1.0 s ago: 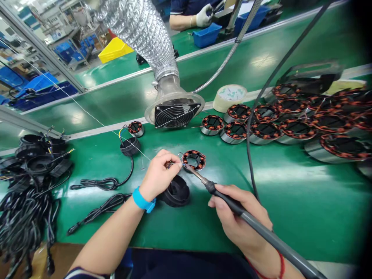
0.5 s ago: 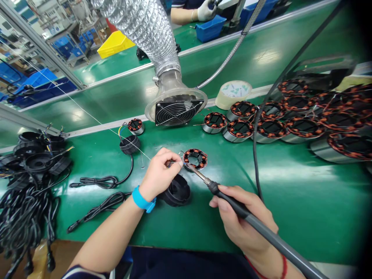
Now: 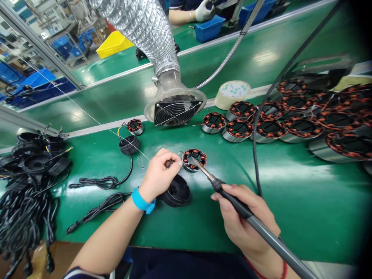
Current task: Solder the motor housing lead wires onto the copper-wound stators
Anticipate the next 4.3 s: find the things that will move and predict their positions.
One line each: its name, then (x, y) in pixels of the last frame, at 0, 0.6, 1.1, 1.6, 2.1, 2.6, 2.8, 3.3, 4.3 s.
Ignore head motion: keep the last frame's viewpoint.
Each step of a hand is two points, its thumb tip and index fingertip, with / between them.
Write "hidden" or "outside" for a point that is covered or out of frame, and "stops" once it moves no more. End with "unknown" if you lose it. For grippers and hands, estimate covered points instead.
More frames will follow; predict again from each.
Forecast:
soldering iron: (239, 207) (226, 174) (208, 177) (204, 176) (194, 167) (198, 176) (200, 177) (200, 168) (203, 179)
copper-wound stator: (194, 160) (192, 160) (191, 160) (188, 160) (189, 160) (189, 167) (190, 169) (191, 167) (186, 171)
black motor housing with cable: (176, 191) (176, 192) (175, 191) (173, 192) (158, 187) (172, 197) (173, 204) (167, 179) (167, 200)
thin silver solder wire: (102, 126) (100, 125) (98, 124) (100, 128) (87, 129) (90, 122) (79, 130) (81, 121) (76, 123)
left hand: (179, 163)/(181, 167) (179, 162)/(181, 166) (179, 161)/(180, 165) (176, 163)/(176, 160) (168, 164)/(166, 170) (183, 167)/(176, 169) (185, 167)/(176, 171) (183, 156)/(179, 159) (166, 175)/(169, 172)
right hand: (218, 197)/(219, 187) (201, 164)/(198, 150) (193, 169)/(192, 153) (194, 167)/(190, 156) (186, 169)/(180, 153) (188, 174)/(182, 157) (187, 174)/(184, 158) (194, 163)/(187, 150) (188, 165)/(185, 157)

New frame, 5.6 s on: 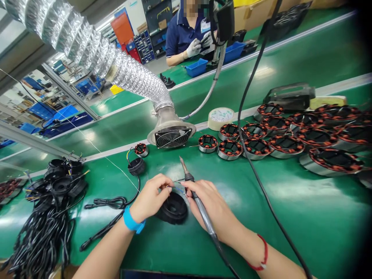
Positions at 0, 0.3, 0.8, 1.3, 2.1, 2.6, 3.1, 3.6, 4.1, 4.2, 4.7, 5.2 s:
soldering iron: (199, 203) (201, 202) (202, 201) (203, 200) (219, 194) (221, 184) (218, 188) (217, 186) (217, 183) (217, 182) (217, 183) (197, 191)
copper-wound stator: (189, 192) (189, 192) (190, 191) (190, 191) (141, 149) (141, 150) (145, 126) (149, 124) stops
black motor housing with cable: (173, 208) (174, 207) (174, 208) (175, 209) (139, 171) (140, 174) (138, 153) (136, 134) (136, 134) (133, 135) (125, 139) (109, 134)
copper-wound stator: (141, 150) (141, 150) (141, 150) (141, 150) (141, 150) (147, 156) (149, 129) (142, 131) stops
black motor housing with cable: (137, 166) (137, 166) (137, 166) (137, 166) (137, 166) (137, 166) (137, 166) (137, 166) (137, 166) (136, 144) (110, 147) (102, 141)
thin silver solder wire: (102, 154) (101, 155) (104, 157) (104, 158) (87, 153) stops
left hand: (170, 189)/(173, 190) (181, 189)/(184, 193) (185, 189)/(190, 193) (179, 185)/(181, 182) (137, 156)/(136, 152) (146, 151)/(142, 147) (148, 127)/(146, 125) (108, 154)/(105, 154) (125, 182)/(117, 178) (127, 186)/(119, 181) (66, 114)/(60, 108) (134, 189)/(134, 191)
right hand: (192, 197)/(181, 185) (193, 196)/(183, 184) (194, 194)/(184, 182) (194, 192)/(185, 180) (204, 184)/(200, 173) (209, 181)/(205, 170) (208, 181)/(202, 169) (206, 182)/(202, 171) (205, 180)/(203, 170) (205, 179)/(203, 171) (203, 178)/(203, 169) (191, 194)/(183, 183)

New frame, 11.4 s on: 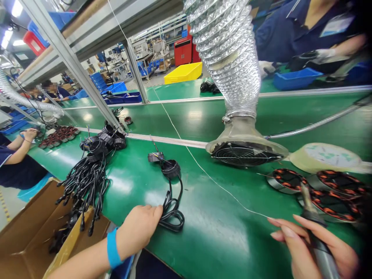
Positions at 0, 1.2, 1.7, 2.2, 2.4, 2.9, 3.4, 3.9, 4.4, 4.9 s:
soldering iron: (319, 244) (301, 253) (298, 219) (265, 223) (258, 236) (252, 225) (259, 224) (264, 220) (286, 237) (265, 240)
copper-wound stator: (286, 181) (286, 181) (292, 179) (249, 198) (232, 207) (234, 208) (239, 207) (242, 206) (248, 208) (247, 205)
black motor housing with cable: (156, 158) (196, 217) (196, 215) (196, 215) (196, 215) (196, 215) (196, 215) (196, 215) (196, 215) (200, 214)
black motor housing with cable: (170, 169) (181, 242) stops
thin silver solder wire: (181, 140) (182, 142) (154, 136) (159, 134) stops
left hand: (148, 221)/(160, 214) (200, 205)/(203, 196) (216, 181)/(212, 187) (217, 194)/(207, 191) (221, 189)/(215, 192) (239, 193)/(226, 199) (241, 197)/(226, 205) (240, 210)/(227, 216) (226, 188)/(221, 188) (209, 190)/(210, 197)
right hand: (276, 221)/(283, 216) (270, 224)/(270, 211) (289, 206)/(273, 187) (255, 209)/(249, 197) (245, 223)/(238, 208) (234, 218)/(237, 201) (238, 213)/(245, 198) (238, 210)/(253, 196) (256, 224)/(265, 202) (236, 221)/(241, 206)

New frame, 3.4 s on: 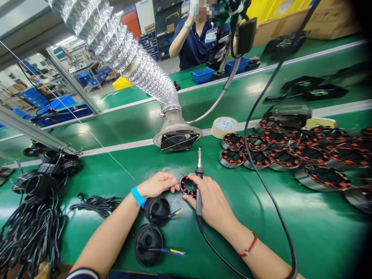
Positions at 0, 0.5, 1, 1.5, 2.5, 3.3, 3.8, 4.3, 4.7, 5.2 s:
soldering iron: (199, 194) (201, 189) (210, 197) (196, 207) (197, 204) (203, 201) (213, 205) (224, 208) (209, 190) (217, 197)
black motor housing with cable: (158, 211) (158, 211) (158, 211) (159, 209) (155, 215) (156, 216) (156, 199) (157, 193) (159, 196) (158, 196)
thin silver solder wire: (103, 147) (103, 147) (103, 147) (103, 147) (103, 147) (103, 147) (108, 153) (113, 149) stops
left hand: (181, 179)/(178, 190) (182, 190)/(180, 199) (165, 177)/(166, 178) (154, 185)/(157, 191) (172, 197)/(173, 201) (175, 200)/(176, 203) (172, 181)/(172, 184) (175, 179)/(175, 180) stops
right hand: (186, 192)/(187, 178) (185, 189)/(192, 174) (195, 196)/(194, 176) (179, 202)/(178, 188) (178, 198)/(182, 184) (182, 194)/(187, 179) unknown

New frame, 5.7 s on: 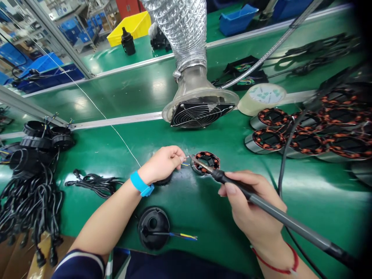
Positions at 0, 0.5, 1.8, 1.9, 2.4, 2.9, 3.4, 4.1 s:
soldering iron: (247, 195) (244, 195) (220, 181) (210, 175) (212, 174) (220, 179) (215, 174) (245, 215)
thin silver solder wire: (108, 122) (109, 122) (102, 124) (101, 123) (100, 124) (104, 124) (105, 124) (109, 126)
left hand: (183, 159)/(184, 162) (183, 158)/(184, 162) (181, 156)/(182, 157) (179, 157)/(181, 156) (183, 161)/(184, 163) (189, 168)/(191, 172) (184, 162)/(187, 167) (183, 162)/(187, 167)
right hand: (223, 183)/(224, 176) (222, 184)/(223, 177) (200, 167)/(203, 151) (195, 167)/(197, 151) (193, 166)/(201, 150) (197, 169)/(206, 153) (198, 165)/(200, 148) (225, 200)/(227, 192)

